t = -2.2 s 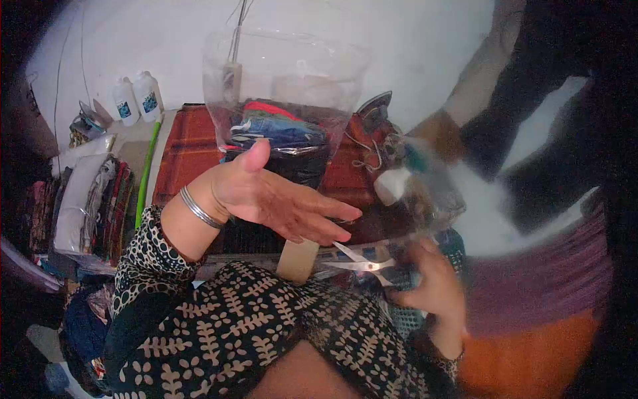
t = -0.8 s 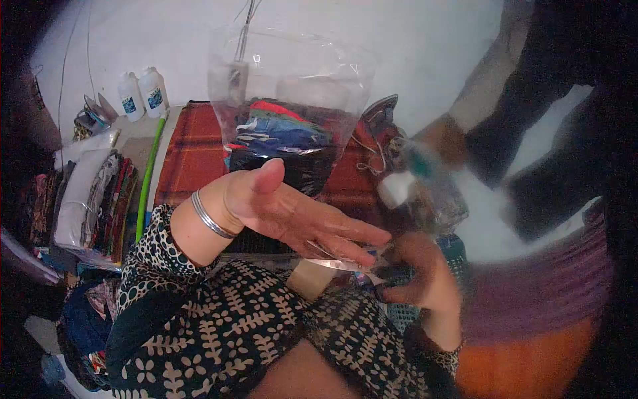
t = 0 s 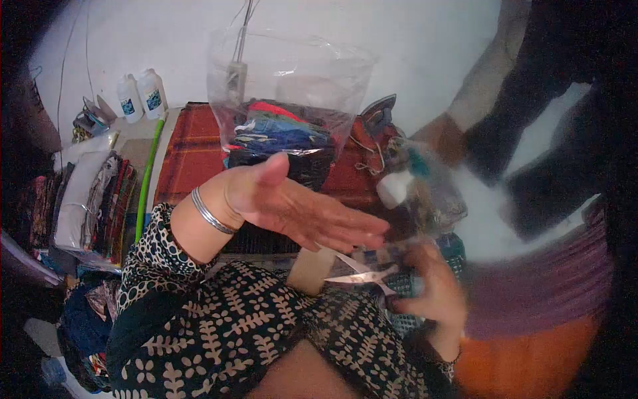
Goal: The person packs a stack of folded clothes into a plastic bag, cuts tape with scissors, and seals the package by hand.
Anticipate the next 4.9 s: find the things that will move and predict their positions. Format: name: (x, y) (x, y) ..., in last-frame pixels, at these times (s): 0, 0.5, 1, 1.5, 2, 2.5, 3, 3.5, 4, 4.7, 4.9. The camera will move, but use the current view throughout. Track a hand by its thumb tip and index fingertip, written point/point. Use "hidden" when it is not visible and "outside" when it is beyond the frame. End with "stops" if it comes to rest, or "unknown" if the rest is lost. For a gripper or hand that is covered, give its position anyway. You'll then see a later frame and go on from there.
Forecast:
metal scissors: (370, 276) (361, 271) (354, 266) (355, 270) (370, 216) (402, 169) stops
roll of clear packing tape: (310, 270) (316, 278) (305, 277) (306, 268) (344, 233) (365, 219) (376, 195) (354, 136) (390, 121) stops
left hand: (257, 140)/(377, 230) (251, 129)/(387, 244) (199, 132)/(383, 243) (214, 134)/(378, 231) (255, 109)/(367, 162) (274, 123)/(379, 131) (334, 213)/(355, 155) (275, 124)/(318, 122) (344, 150)/(374, 136) (298, 245)/(331, 180) (291, 250)/(325, 182)
right hand: (397, 304)/(408, 265) (386, 296)/(399, 259) (381, 292)/(395, 262) (381, 292)/(392, 260) (365, 224)/(376, 222) (353, 251)/(344, 239) (371, 199)/(368, 191) (343, 156)/(346, 150) (359, 195)/(355, 195) (421, 231)/(415, 232) (422, 226)/(416, 226)

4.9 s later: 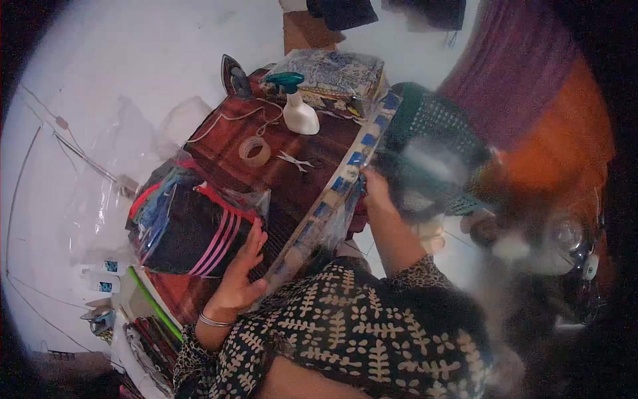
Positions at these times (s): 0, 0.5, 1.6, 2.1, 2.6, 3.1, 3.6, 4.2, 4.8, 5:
left hand: (270, 283)/(255, 224) (273, 271)/(261, 217) (277, 262)/(280, 214) (276, 257)/(265, 217) (269, 257)/(260, 215) (268, 259)/(260, 218) (267, 272)/(278, 229) (247, 240)/(232, 210) (210, 227)/(179, 216) (202, 229)/(158, 215)
right hand: (362, 165)/(359, 167) (354, 162)/(364, 166) (293, 232)/(293, 231) (346, 169)/(346, 173) (348, 176)/(352, 181) (347, 174)/(353, 180) (322, 198)/(321, 190) (252, 228)/(251, 221) (225, 212)/(220, 207) (224, 197)/(214, 178)

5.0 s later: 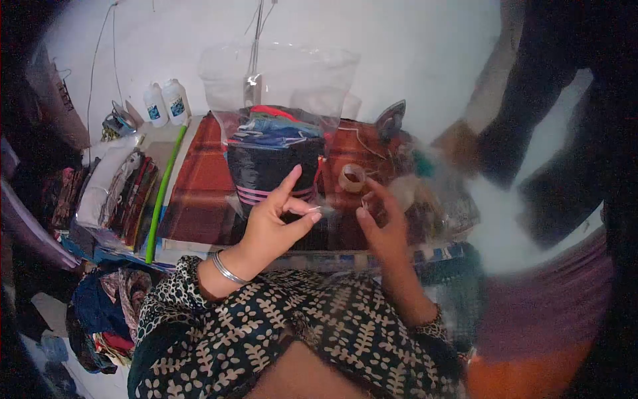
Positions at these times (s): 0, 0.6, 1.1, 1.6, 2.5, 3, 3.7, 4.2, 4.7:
white spray bottle with green trigger: (407, 190) (425, 201) (432, 205) (471, 196) (473, 87) (454, 214) (469, 204) stops
clear plastic bag of folded clothes: (277, 132) (277, 132) (277, 132) (341, 149) (363, 131) (326, 150) (327, 163) (340, 161) (337, 159)
left hand: (314, 216)/(294, 164) (323, 223)/(331, 170) (323, 116)/(337, 56) (330, 125)/(335, 105) (375, 129)/(394, 107) (338, 87)/(340, 74) (244, 78)/(245, 55) (249, 66)/(252, 52) (234, 54)/(223, 37)
right hand: (353, 214)/(361, 191) (378, 199)/(384, 195) (443, 199)/(467, 196) (503, 156)/(492, 159) (431, 48)/(410, 29) (479, 179)/(488, 171) (499, 220)/(509, 213) (442, 102)/(448, 75) (459, 119)/(502, 91)

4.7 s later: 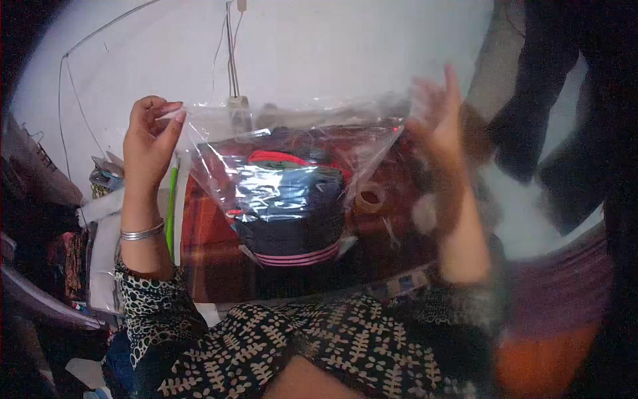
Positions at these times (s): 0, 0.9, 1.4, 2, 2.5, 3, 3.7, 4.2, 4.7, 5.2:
clear plastic bag of folded clothes: (292, 185) (284, 177) (287, 172) (307, 154) stops
strip of clear tape: hidden hidden hidden hidden hidden (402, 285) (413, 251) (386, 258) (383, 247) (382, 247)
left hand: (178, 115)/(165, 100) (156, 123)/(161, 125) (155, 121)/(160, 123) (143, 112)/(143, 101) (128, 105)/(140, 94) (128, 116)/(142, 105) (144, 105)/(152, 90) (381, 232)/(391, 245) (374, 234)/(376, 235) (375, 232)/(381, 240)
right hand: (400, 111)/(441, 65) (396, 97)/(414, 72) (411, 85)/(423, 67) (421, 228)/(419, 230) (418, 289)/(415, 295) (411, 279)/(408, 286) (418, 254)/(415, 257) (397, 261)/(396, 255) (391, 257)/(390, 252) (393, 256)/(391, 249)

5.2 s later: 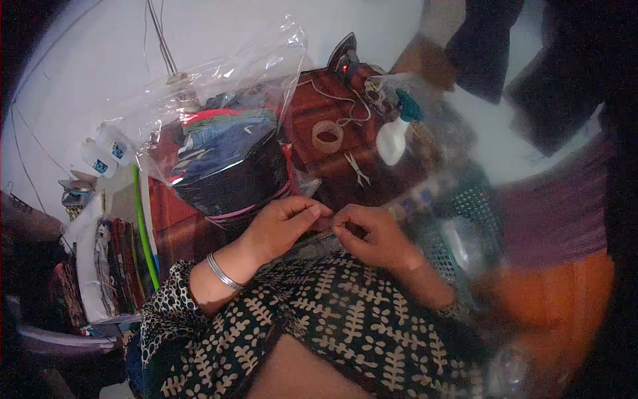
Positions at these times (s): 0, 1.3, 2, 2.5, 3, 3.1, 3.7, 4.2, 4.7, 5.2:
strip of clear tape: (328, 223) (327, 230) (321, 222) (325, 230) (322, 231) (322, 231) (329, 232) (332, 245) stops
left hand: (318, 209)/(327, 214) (323, 231)/(318, 225) (309, 209)/(305, 208) (307, 227)/(326, 221) (316, 215)/(323, 228) (318, 217)/(322, 226) (324, 228)/(328, 226) (322, 256)/(338, 237) (318, 248)/(328, 244) (321, 245)/(327, 239)
right hand: (339, 232)/(338, 224) (332, 239)/(337, 228) (333, 232)/(341, 228) (331, 237)/(336, 232) (327, 241)/(332, 234) (327, 241)/(331, 234) (329, 233)/(335, 225) (326, 253)/(332, 242) (328, 265)/(331, 249) (327, 260)/(335, 244)

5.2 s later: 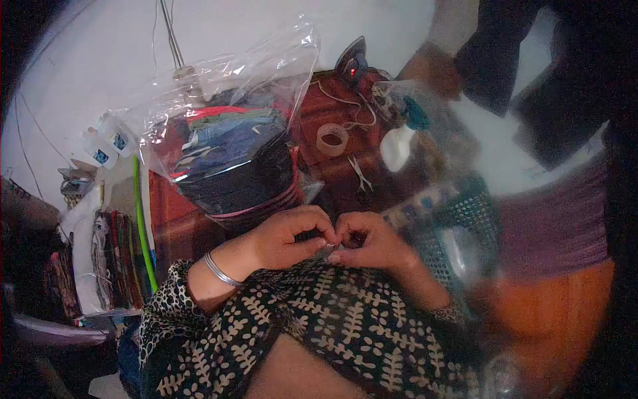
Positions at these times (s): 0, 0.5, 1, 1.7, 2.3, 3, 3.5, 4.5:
strip of clear tape: (330, 248) (327, 245) (327, 232) (323, 231) (325, 235) (327, 244) (325, 239) (325, 216)
left hand: (324, 246)/(330, 241) (321, 243)/(321, 236) (319, 225)/(320, 215) (317, 230)/(312, 222) (320, 237)/(317, 226) (323, 248)/(318, 236) (316, 243)/(314, 235) (313, 203)/(316, 201)
right hand: (330, 261)/(338, 246) (331, 250)/(338, 242) (335, 242)/(340, 233) (332, 238)/(338, 230) (332, 240)/(337, 231) (330, 247)/(337, 236) (328, 248)/(335, 238) (334, 228)/(338, 221)

